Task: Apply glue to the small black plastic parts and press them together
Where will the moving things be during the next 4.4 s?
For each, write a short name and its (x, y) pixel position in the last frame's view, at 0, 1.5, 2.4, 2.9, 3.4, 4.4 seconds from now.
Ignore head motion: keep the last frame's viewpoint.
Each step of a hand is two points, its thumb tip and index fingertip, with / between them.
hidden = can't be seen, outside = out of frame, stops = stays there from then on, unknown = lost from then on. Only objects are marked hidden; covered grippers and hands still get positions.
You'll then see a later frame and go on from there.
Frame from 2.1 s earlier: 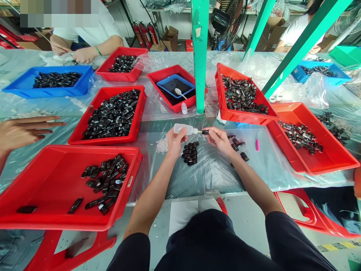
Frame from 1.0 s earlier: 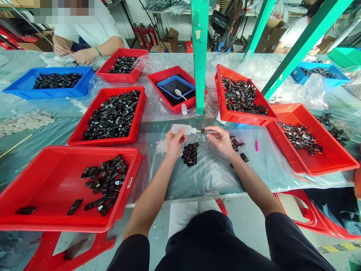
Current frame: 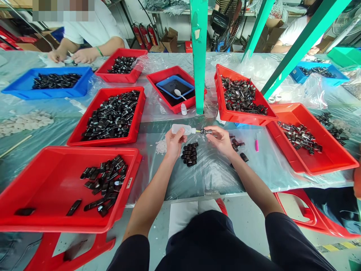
translucent glue bottle with yellow nozzle: (182, 129) (182, 130) (182, 130) (176, 127) stops
small glossy black plastic part: (206, 132) (205, 133) (205, 133) (200, 135) (193, 146) hidden
left hand: (184, 128)/(185, 128) (183, 128)/(186, 129) (184, 128)/(185, 130) (176, 124)/(177, 131) (173, 123)/(174, 130) (173, 123)/(175, 131)
right hand: (206, 135)/(204, 130) (208, 131)/(205, 135) (208, 131)/(205, 133) (201, 138)/(198, 136) (206, 133)/(205, 132) (203, 133)/(202, 129)

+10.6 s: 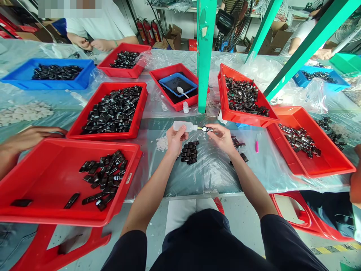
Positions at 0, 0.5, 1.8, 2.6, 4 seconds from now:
translucent glue bottle with yellow nozzle: (184, 126) (184, 127) (179, 125) (173, 124) (176, 124)
left hand: (185, 125)/(186, 125) (186, 125)/(186, 127) (179, 122)/(180, 128) (174, 118)/(173, 127) (174, 119)/(175, 128)
right hand: (206, 132)/(205, 127) (207, 132)/(205, 127) (205, 134)/(204, 129) (206, 136)/(205, 137) (214, 126)/(213, 129)

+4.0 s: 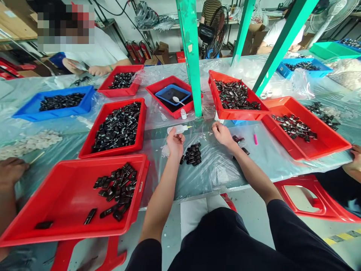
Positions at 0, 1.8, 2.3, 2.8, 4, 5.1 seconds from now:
small glossy black plastic part: (215, 126) (203, 135) stops
left hand: (174, 125)/(177, 133) (161, 133)/(175, 129) (156, 135)/(173, 129) (145, 144)/(159, 136) (162, 132)/(166, 133) (169, 129)/(178, 131)
right hand: (211, 126)/(211, 129) (204, 136)/(203, 136) (202, 138)/(202, 139) (203, 139)/(202, 138) (203, 137)/(199, 137) (203, 137)/(199, 132)

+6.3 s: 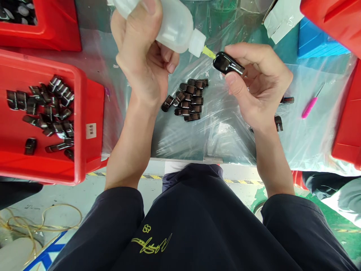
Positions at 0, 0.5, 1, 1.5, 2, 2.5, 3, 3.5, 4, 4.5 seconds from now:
translucent glue bottle with yellow nozzle: (168, 22) (148, 5) (150, 7) (155, 11) (155, 11) (163, 15) (155, 8) (158, 12) (153, 12) (150, 3)
small glossy black plastic part: (228, 65) (197, 98) hidden hidden hidden hidden hidden hidden hidden hidden
small glossy black plastic part: hidden hidden hidden hidden hidden hidden (279, 108) (269, 100) (241, 83) (237, 69)
left hand: outside/(158, 4) outside/(153, 13) outside/(146, 20) outside/(154, 26) outside/(156, 29) outside/(161, 29) outside/(157, 31) outside/(159, 30) outside/(157, 31) outside/(154, 24)
right hand: (227, 72)/(221, 53) (192, 104)/(188, 96) (273, 84)/(274, 84) (286, 109)/(267, 97) (274, 110)/(269, 99) (270, 111)/(280, 112) (280, 113)/(280, 106) (266, 101)/(262, 98) (238, 86)/(233, 80) (226, 64)/(231, 73)

